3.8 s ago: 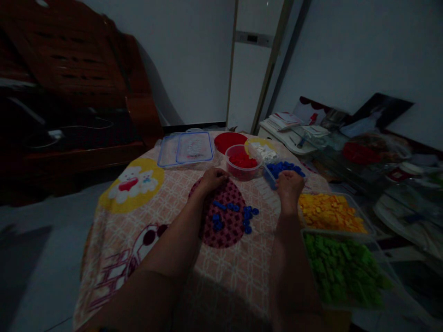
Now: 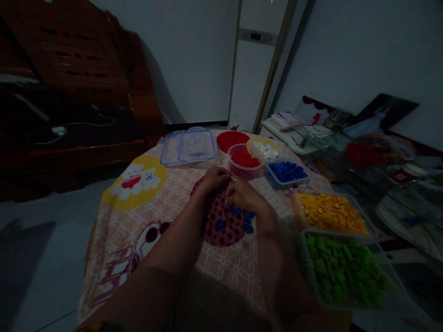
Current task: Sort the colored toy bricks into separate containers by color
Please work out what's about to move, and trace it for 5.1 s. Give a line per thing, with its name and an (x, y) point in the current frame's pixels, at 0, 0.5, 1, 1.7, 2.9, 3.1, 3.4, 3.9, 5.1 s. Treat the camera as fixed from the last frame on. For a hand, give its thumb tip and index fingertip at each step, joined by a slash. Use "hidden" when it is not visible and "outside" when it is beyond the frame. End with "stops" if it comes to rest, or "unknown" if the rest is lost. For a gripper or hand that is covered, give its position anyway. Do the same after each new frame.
right hand: (228, 201)/(226, 202) (286, 170)/(289, 165) (239, 193)/(237, 195) (255, 184)/(252, 181) (230, 208)/(229, 205) (230, 203)/(225, 202) (242, 195)/(238, 194) (286, 172)/(288, 163) (246, 196)/(241, 198)

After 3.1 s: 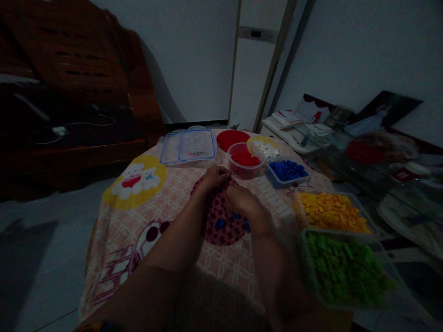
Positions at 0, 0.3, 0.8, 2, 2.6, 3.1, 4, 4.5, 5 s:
right hand: (230, 202)/(226, 201) (242, 194)/(238, 193) (286, 171)/(289, 162) (247, 195)/(241, 197) (271, 173)/(268, 171) (215, 227)/(215, 214) (265, 175)/(263, 174) (278, 172)/(276, 172) (258, 197)/(261, 203)

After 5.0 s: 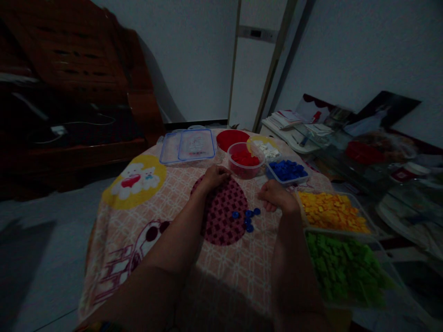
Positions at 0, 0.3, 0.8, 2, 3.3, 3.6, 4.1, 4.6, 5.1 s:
small blue toy brick: hidden hidden hidden hidden (223, 199) (223, 199) (223, 196) (257, 178) hidden
left hand: (227, 175)/(229, 176) (227, 175)/(229, 176) (228, 175)/(230, 176) (241, 206)/(239, 208) (224, 176)/(222, 180) stops
right hand: (258, 197)/(261, 203) (246, 207)/(249, 207) (235, 203)/(241, 209) (258, 191)/(258, 193) (287, 170)/(287, 167) (251, 174)/(248, 177) (222, 200)/(223, 199) (254, 180)/(254, 177) (288, 174)/(289, 164)

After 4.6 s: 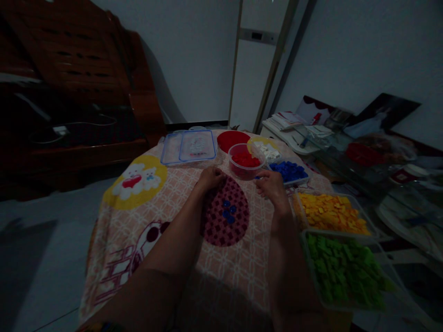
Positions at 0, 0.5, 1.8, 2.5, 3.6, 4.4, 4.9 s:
right hand: (254, 181)/(255, 178) (288, 175)/(289, 165) (244, 190)/(238, 191) (261, 183)/(258, 184) (263, 180)/(263, 177) (232, 200)/(233, 201) (232, 208)/(230, 207)

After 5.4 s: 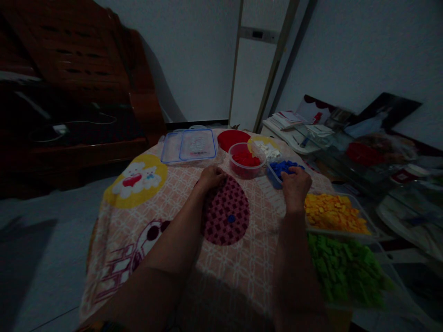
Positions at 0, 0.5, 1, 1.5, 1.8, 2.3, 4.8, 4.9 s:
clear rectangular lid with blue rim: (190, 146) (190, 146) (190, 146) (190, 146) (190, 146) (190, 146) hidden (188, 192)
clear container of green bricks: (346, 270) (346, 270) (346, 270) (346, 270) (346, 270) (346, 270) outside outside
right hand: (283, 172)/(286, 169) (229, 218)/(234, 217) (242, 198)/(239, 203) (278, 172)/(282, 165) (274, 171)/(281, 170) (283, 165)/(287, 161) (348, 263)/(346, 244) (349, 264)/(345, 245)

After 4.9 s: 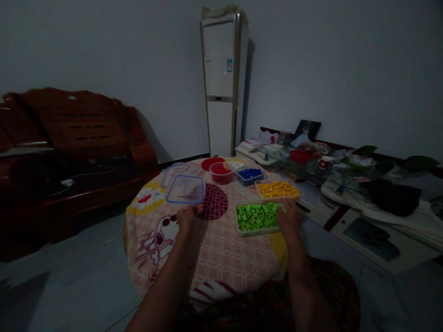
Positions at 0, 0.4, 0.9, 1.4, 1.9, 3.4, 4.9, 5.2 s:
clear rectangular lid with blue rim: (186, 190) (194, 180) (260, 195) (266, 198) (263, 212) (257, 217) stops
left hand: (197, 206)/(199, 206) (200, 206)/(203, 208) (237, 219)/(237, 224) (233, 201)/(237, 196) (242, 208)/(242, 200) (237, 201)/(237, 197) (245, 208)/(248, 202) (257, 205)/(256, 204)
right hand: (279, 206)/(278, 200) (274, 207)/(275, 199) (291, 190)/(295, 187) (307, 190)/(296, 192) (286, 207)/(286, 202) (284, 214)/(284, 209) (285, 216)/(280, 212) (270, 236)/(281, 215)

